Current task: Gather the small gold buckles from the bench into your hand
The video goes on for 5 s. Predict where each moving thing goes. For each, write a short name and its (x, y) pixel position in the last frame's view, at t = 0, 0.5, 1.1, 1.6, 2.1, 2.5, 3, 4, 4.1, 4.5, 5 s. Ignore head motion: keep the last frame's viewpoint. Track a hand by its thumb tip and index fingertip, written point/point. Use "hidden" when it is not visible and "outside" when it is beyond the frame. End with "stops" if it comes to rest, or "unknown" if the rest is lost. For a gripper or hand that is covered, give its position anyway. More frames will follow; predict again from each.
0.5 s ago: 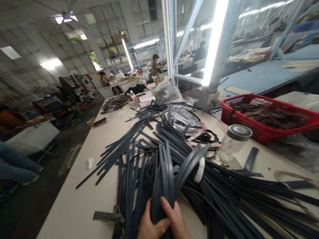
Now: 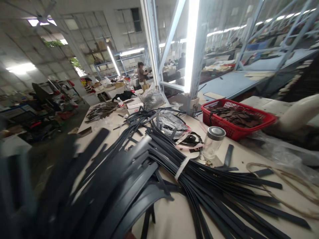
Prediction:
bundle of black straps with olive tie: (144, 191) (135, 183) (134, 184) (134, 182) (134, 179) (134, 179) (134, 184) (130, 208) stops
bundle of black straps with white tie: (187, 173) (187, 173) (188, 174) (181, 173) (170, 192) (181, 216) stops

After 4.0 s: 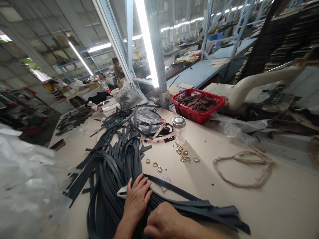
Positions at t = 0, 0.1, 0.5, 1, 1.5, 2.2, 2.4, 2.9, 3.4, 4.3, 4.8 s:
bunch of small gold buckles: (183, 155) (183, 155) (183, 155) (187, 153) (187, 156) (190, 156) (193, 155) (188, 157) (183, 155) (182, 159) (183, 162)
left hand: (149, 190)/(153, 184) (146, 193)/(150, 187) (144, 198)/(146, 190) (144, 197)/(148, 189) (144, 197)/(148, 189) (145, 197)/(148, 189) (145, 197)/(148, 189) (144, 197)/(147, 190) (145, 197)/(148, 190) (151, 198)/(153, 191) (162, 163)/(164, 158)

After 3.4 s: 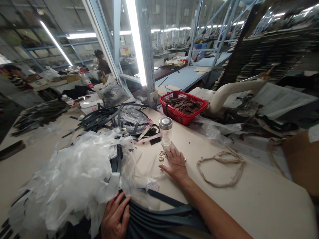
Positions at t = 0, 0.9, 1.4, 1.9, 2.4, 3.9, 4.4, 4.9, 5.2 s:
bunch of small gold buckles: (168, 157) (168, 161) (169, 165) (169, 166) (168, 167) (165, 164) stops
left hand: (127, 207)/(130, 198) (132, 210)/(134, 201) (147, 167)/(149, 161) (150, 169)/(153, 164) (153, 169)/(155, 165) (154, 170)/(157, 166) stops
right hand: (161, 165)/(166, 151) (161, 163)/(162, 161) (174, 158)/(175, 155) (174, 174)/(174, 167) (178, 180)/(175, 173) (169, 176)/(167, 172) (180, 181)/(179, 179) (169, 171)/(168, 166) (184, 165)/(184, 163)

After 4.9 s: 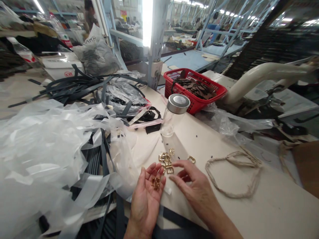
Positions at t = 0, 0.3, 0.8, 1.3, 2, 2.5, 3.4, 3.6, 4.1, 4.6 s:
bunch of small gold buckles: (166, 161) (166, 161) (166, 161) (154, 182) (152, 181) (152, 183) (147, 183) (147, 183) (149, 183) (149, 183)
left hand: (147, 168)/(154, 165) (147, 169)/(154, 165) (148, 170)/(155, 165) (149, 171)/(154, 166) (144, 170)/(150, 165) (144, 169)/(151, 165) (139, 171)/(146, 166) stops
right hand: (173, 174)/(172, 166) (189, 164)/(188, 161) (179, 173)/(179, 175) (169, 150)/(168, 151) (163, 160)/(162, 161) (165, 168)/(161, 165) (176, 180)/(174, 179) (178, 183)/(176, 184) (166, 160)/(167, 157) (166, 160)/(166, 162)

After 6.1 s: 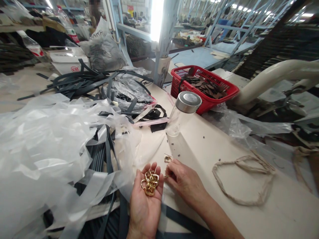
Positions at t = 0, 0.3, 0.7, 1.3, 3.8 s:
right hand: (170, 175)/(170, 177) (167, 174)/(167, 174) (169, 162)/(166, 163) (178, 166)/(176, 166) outside

